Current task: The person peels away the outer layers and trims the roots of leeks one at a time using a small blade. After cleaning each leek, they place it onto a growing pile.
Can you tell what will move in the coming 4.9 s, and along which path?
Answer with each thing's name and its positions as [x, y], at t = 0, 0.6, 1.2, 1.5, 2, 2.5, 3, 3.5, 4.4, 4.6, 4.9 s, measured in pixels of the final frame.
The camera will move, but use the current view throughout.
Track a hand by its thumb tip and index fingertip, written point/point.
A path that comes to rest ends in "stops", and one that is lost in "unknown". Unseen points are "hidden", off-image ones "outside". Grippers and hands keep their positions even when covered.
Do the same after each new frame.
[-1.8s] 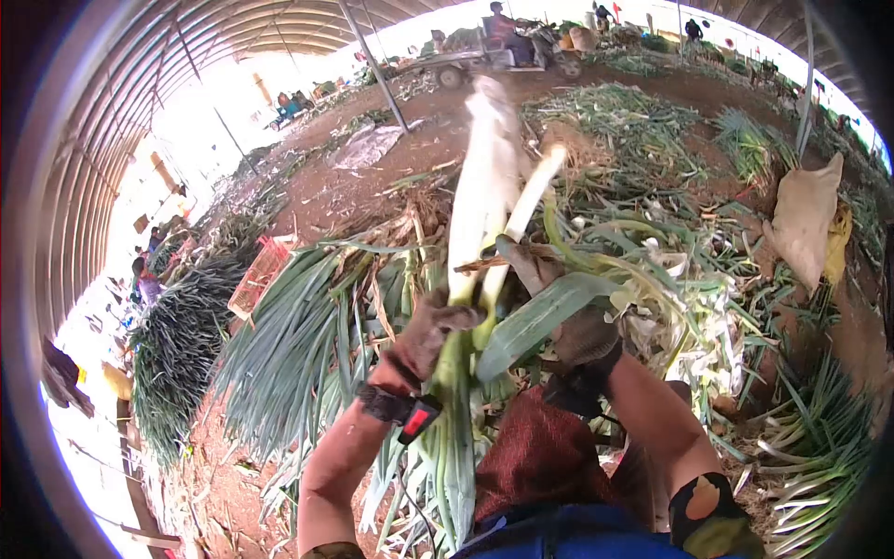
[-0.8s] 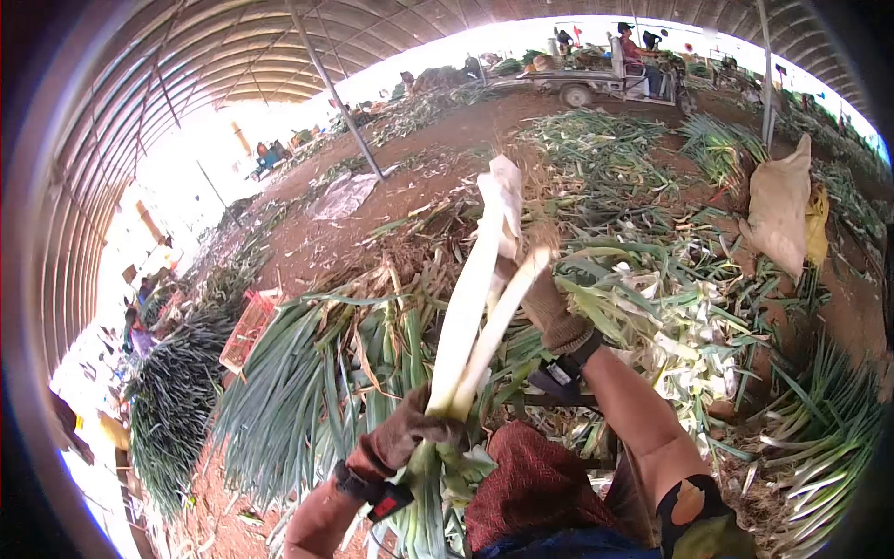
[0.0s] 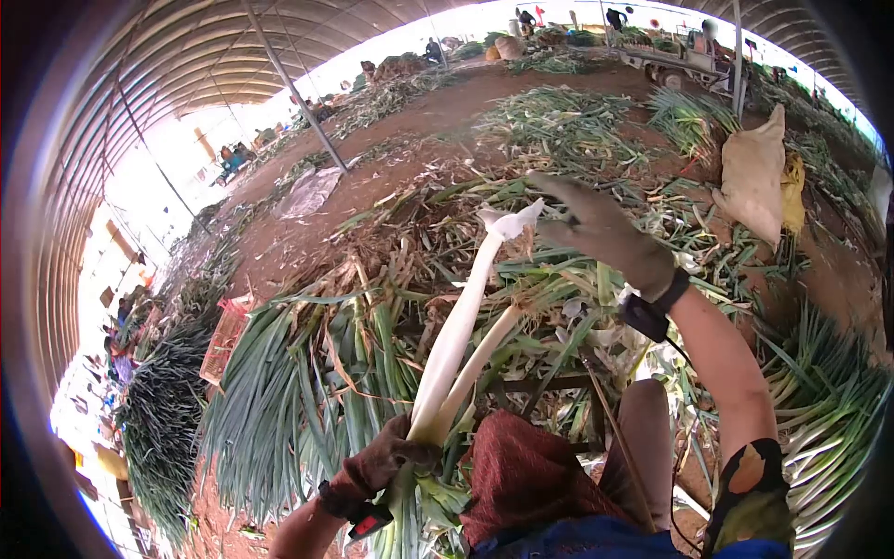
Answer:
bunch of peeled leeks: [434, 408] [430, 414] [442, 400] [510, 399] [700, 236] hidden hidden hidden hidden hidden hidden
metal-tipped peeling tool with hose: [590, 363] [590, 363] [590, 363] hidden hidden hidden hidden [598, 394] [531, 322] [479, 393] [414, 353]
scrap of white leek skin: [513, 219] [630, 182] hidden hidden hidden hidden hidden hidden hidden hidden hidden
left hand: [434, 458]/[439, 431] [436, 462]/[439, 438] [442, 433]/[455, 417] [475, 435]/[495, 409] [482, 371]/[485, 339] [574, 347]/[572, 322] [520, 360]/[519, 341] [380, 501]/[377, 491] [447, 449]/[452, 432] [473, 408]/[496, 387] [491, 390]/[488, 377]
right hand: [543, 243]/[535, 195] [595, 232]/[591, 204] [558, 293]/[540, 249] [495, 384]/[472, 379] [721, 235]/[723, 234] unknown

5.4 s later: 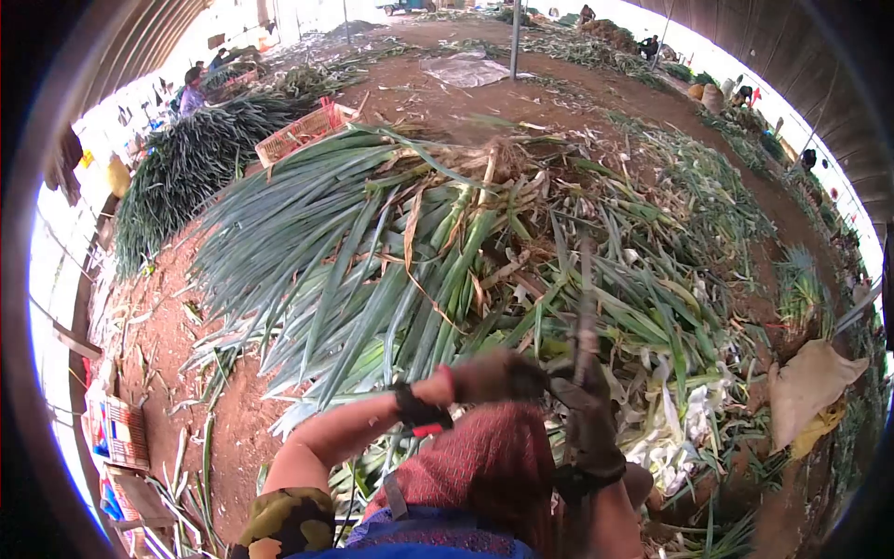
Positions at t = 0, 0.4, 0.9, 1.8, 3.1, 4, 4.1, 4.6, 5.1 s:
metal-tipped peeling tool with hose: [585, 321] [606, 335] [604, 330] [535, 391] [563, 359] [573, 326] [570, 327] [600, 312] [544, 362]
leek with long green leaves: [468, 252] [463, 243] [481, 271] [487, 353] [499, 351] [504, 357] [501, 359] [513, 314] [585, 331]
left hand: [532, 389]/[537, 363] [470, 235]/[446, 216] [480, 284]/[473, 270] [480, 343]/[479, 332] [499, 359]/[492, 338] [492, 380]/[491, 355] [489, 383]/[490, 359] [502, 340]/[511, 317] [494, 331]/[490, 317]
right hand: [567, 381]/[572, 359] [589, 376]/[588, 361] [584, 380]/[590, 357] [539, 435]/[564, 389] [547, 399]/[578, 369] [565, 350]/[578, 336] [562, 347]/[580, 333] [594, 348]/[607, 324] [546, 399]/[560, 361]

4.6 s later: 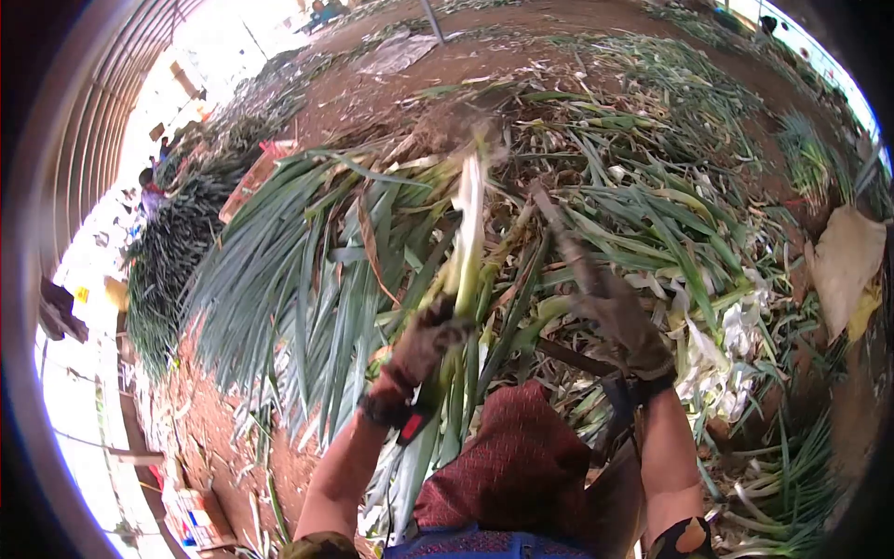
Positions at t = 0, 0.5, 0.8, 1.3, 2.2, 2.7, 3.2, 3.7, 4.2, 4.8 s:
metal-tipped peeling tool with hose: [576, 259] [523, 340] [513, 329] [528, 305] [519, 305] [517, 282] [518, 279] [530, 290] [516, 304] [460, 348]
leek with long green leaves: [462, 300] [560, 291] stops
leek with long green leaves: [489, 277] [465, 298] [470, 296] [443, 300] [457, 330] [465, 338] [472, 335] [451, 293] [518, 328] [523, 309]
left hand: [462, 332]/[468, 301] [469, 316]/[462, 302] [470, 307]/[464, 296] [457, 300]/[452, 291] [465, 357]/[448, 346] [473, 369]/[458, 361] [483, 373]/[463, 359] [462, 315]/[453, 304] [495, 324]/[493, 317] [413, 324]/[400, 305]
right hand: [582, 304]/[588, 271] [534, 383]/[544, 332] [526, 368]/[533, 315] [528, 351]/[546, 301] [520, 343]/[535, 304] [514, 313]/[527, 273] [512, 309]/[531, 274] [533, 332]/[547, 292] [524, 344]/[541, 312] [476, 371]/[483, 328]

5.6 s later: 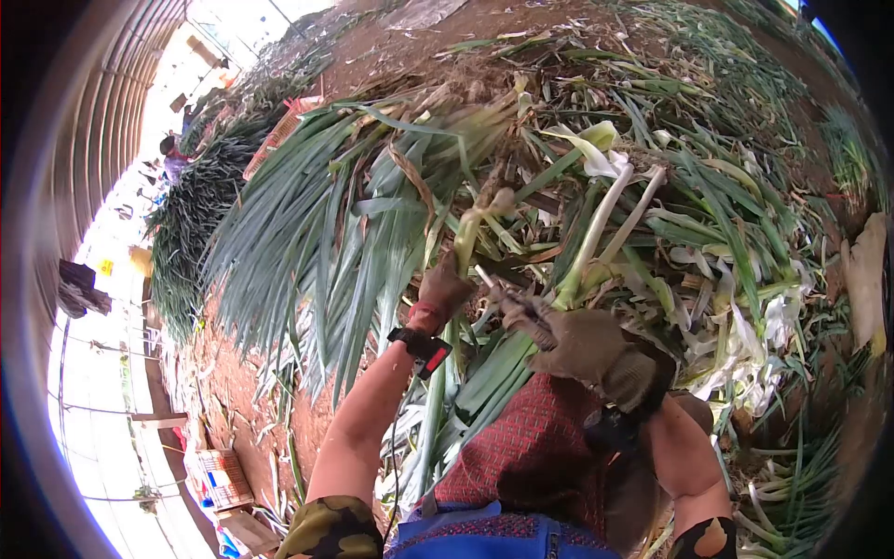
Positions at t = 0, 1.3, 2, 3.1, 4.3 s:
metal-tipped peeling tool with hose: [517, 309] [526, 264] [531, 246] [593, 214] [499, 259]
slender leek with yellowish sheath: [454, 279] [461, 306] [465, 315] [577, 265] [577, 265]
leek with muddy roots: hidden hidden hidden [375, 208] [443, 223]
left hand: [471, 283]/[459, 260] [470, 325]/[456, 299] [474, 340]/[461, 309] [396, 237]/[366, 208] [449, 241]/[441, 233]
right hand: [534, 358]/[547, 296] [526, 298]/[541, 257] [533, 284]/[551, 242] [588, 267]/[602, 223] [515, 300]/[536, 263]

